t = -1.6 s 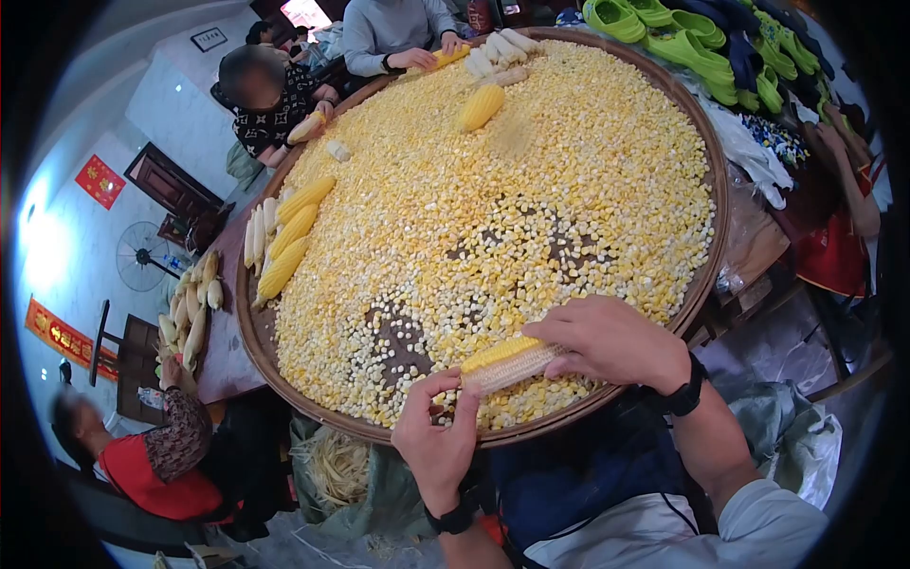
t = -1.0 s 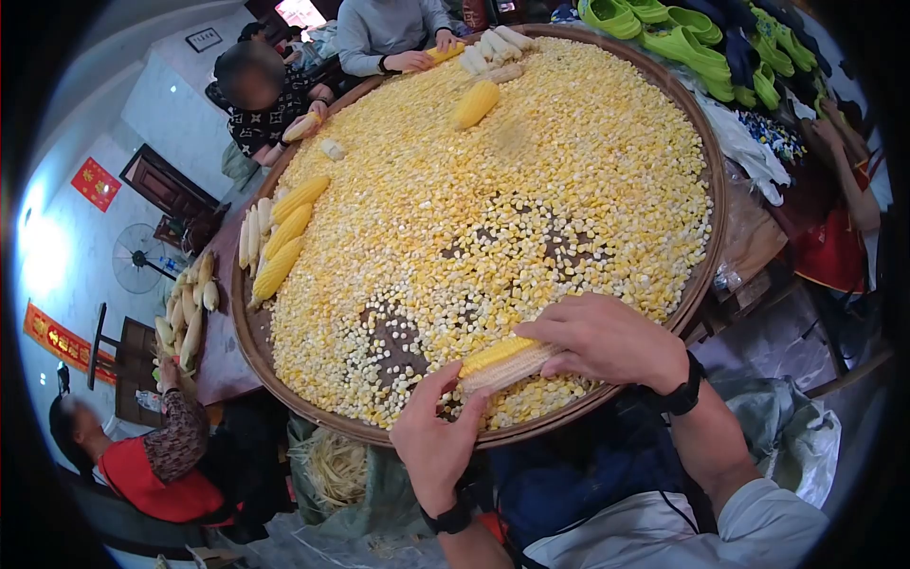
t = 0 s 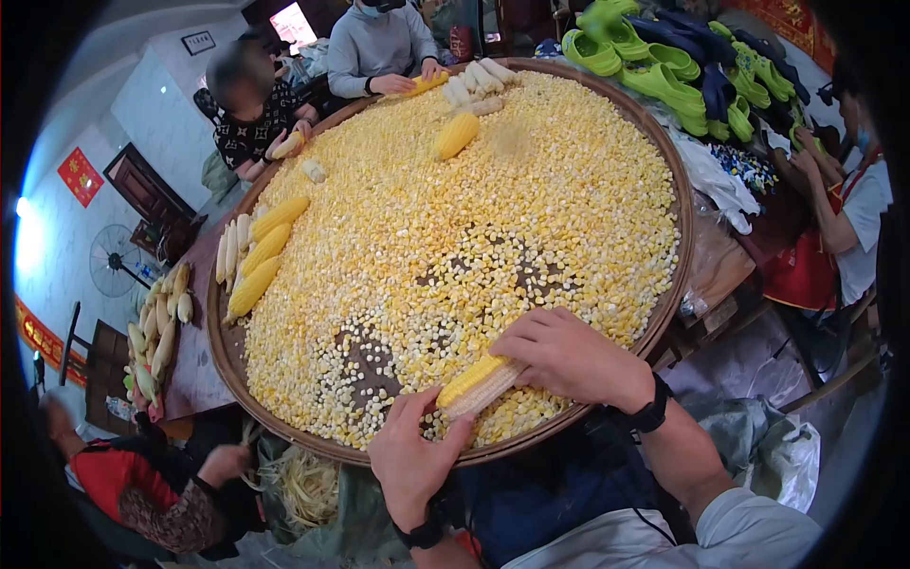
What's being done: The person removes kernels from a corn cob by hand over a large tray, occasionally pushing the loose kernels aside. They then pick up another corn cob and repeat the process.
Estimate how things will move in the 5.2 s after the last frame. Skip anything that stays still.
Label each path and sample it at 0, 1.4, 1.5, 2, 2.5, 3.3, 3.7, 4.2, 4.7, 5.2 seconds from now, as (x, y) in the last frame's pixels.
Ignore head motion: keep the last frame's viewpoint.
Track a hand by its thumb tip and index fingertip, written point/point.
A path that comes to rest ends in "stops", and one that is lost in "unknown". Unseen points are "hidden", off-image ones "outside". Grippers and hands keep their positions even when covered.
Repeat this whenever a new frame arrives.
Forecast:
partly shelled yellow corn cob: (479, 384) (478, 350) (460, 348) (478, 370) (479, 371) (480, 374) stops
left hand: (463, 420)/(433, 392) (475, 382)/(437, 327) (456, 383)/(418, 326) (474, 398)/(441, 362) (478, 397)/(443, 366) (482, 401)/(448, 369) stops
right hand: (523, 384)/(497, 351) (506, 370)/(487, 305) (508, 359)/(491, 289) (511, 369)/(495, 340) (511, 370)/(508, 343) (511, 370)/(499, 335) (513, 373)/(503, 346) (513, 371)/(499, 344) (516, 368)/(503, 347) (509, 365)/(500, 336)

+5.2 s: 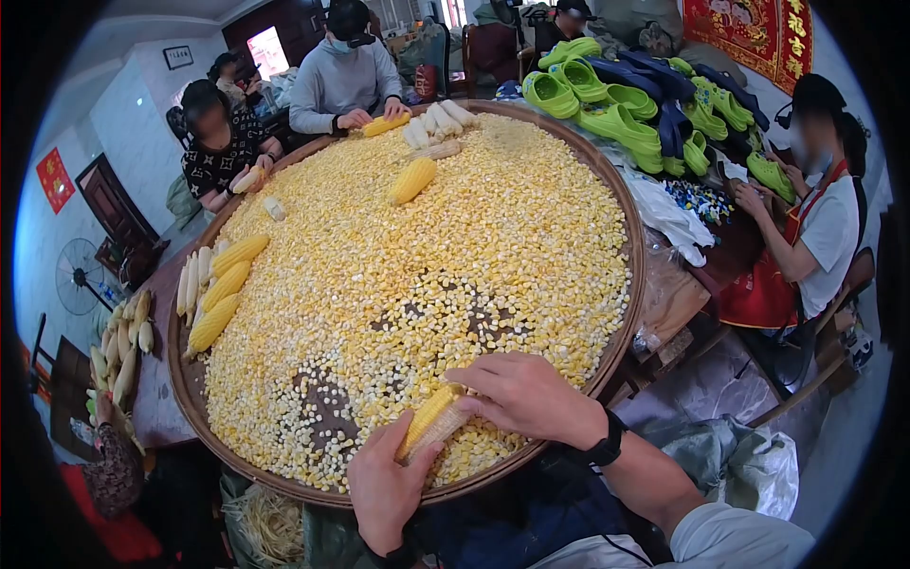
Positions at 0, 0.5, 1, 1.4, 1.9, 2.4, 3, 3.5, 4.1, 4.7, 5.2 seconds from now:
partly shelled yellow corn cob: (435, 421) (433, 421) (431, 421) (431, 420) (431, 425) (429, 421) (432, 424) (433, 420) (414, 416) (409, 423) (411, 424)
left hand: (437, 448)/(404, 414) (436, 446)/(403, 412) (434, 447)/(399, 414) (434, 447)/(400, 415) (438, 446)/(407, 416) (436, 444)/(402, 417) (436, 449)/(408, 416) (434, 447)/(403, 420) (397, 440)/(391, 433) (370, 439)/(375, 430) (373, 448)/(376, 447)
right hand: (462, 408)/(452, 381) (464, 414)/(454, 393) (466, 416)/(454, 395) (466, 416)/(459, 400) (464, 418)/(452, 398) (474, 416)/(457, 398) (465, 417)/(453, 395) (468, 421)/(451, 404) (467, 424)/(441, 390) stops

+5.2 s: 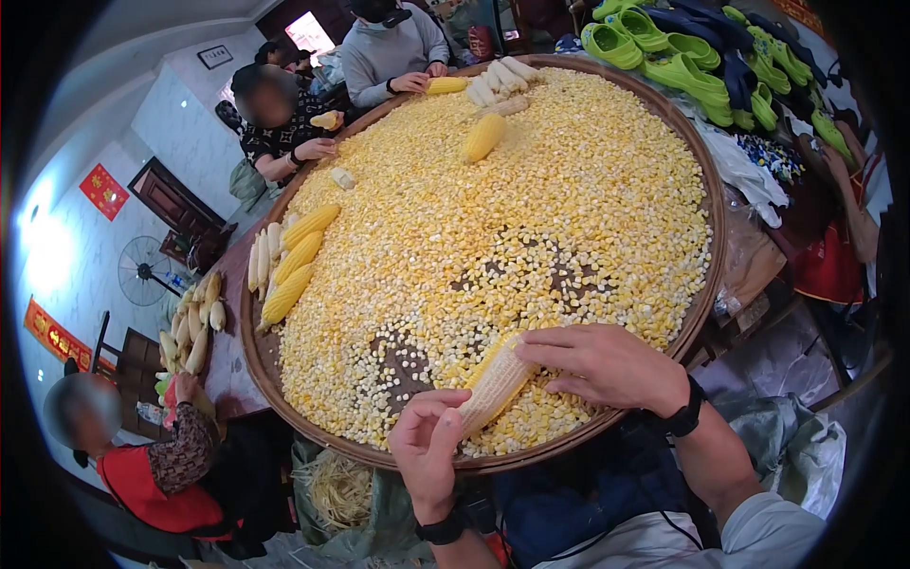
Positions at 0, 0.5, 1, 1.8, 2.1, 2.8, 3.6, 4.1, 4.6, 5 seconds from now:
partly shelled yellow corn cob: (492, 387) (498, 382) (506, 387) (507, 392) (511, 391) (515, 393) (512, 390) (492, 376) (503, 381) (511, 386)
left hand: (451, 412)/(454, 411) (498, 401)/(476, 383) (507, 415)/(471, 370) (514, 420)/(479, 367) (516, 419)/(480, 378) (522, 419)/(490, 379) (520, 418)/(482, 379) (494, 411)/(461, 374) (499, 414)/(472, 377) (510, 416)/(483, 377)
right hand: (553, 388)/(525, 353) (552, 388)/(528, 355) (549, 391)/(522, 348) (550, 392)/(523, 361) (550, 391)/(530, 366) (548, 388)/(524, 365) (547, 386)/(535, 369) (554, 368)/(552, 349) (554, 384)/(559, 370) (553, 378)/(526, 347)

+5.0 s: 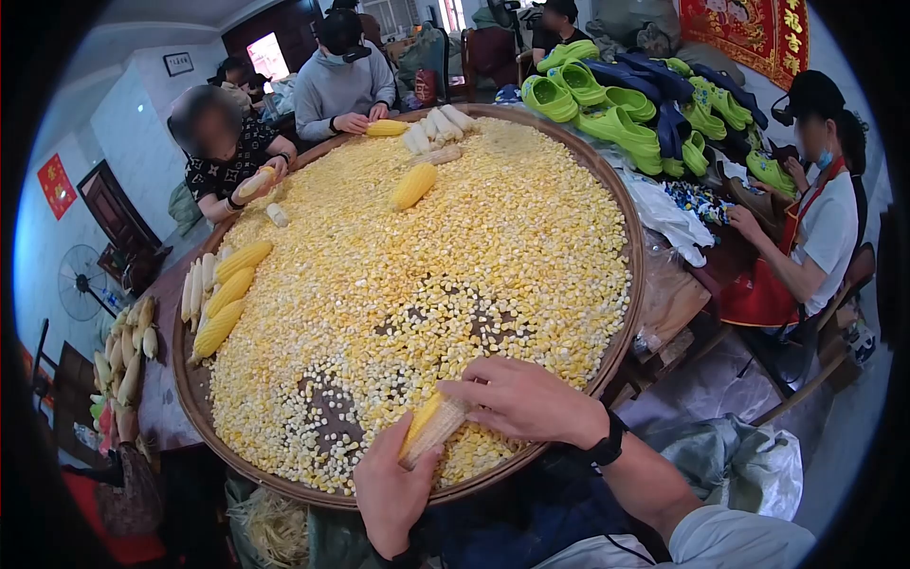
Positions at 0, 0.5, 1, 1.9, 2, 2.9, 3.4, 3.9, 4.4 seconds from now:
right hand: (474, 417)/(446, 388) (470, 429)/(435, 397) (476, 427)/(444, 402) (472, 426)/(459, 406) (473, 427)/(457, 405) (474, 431)/(441, 404) stops

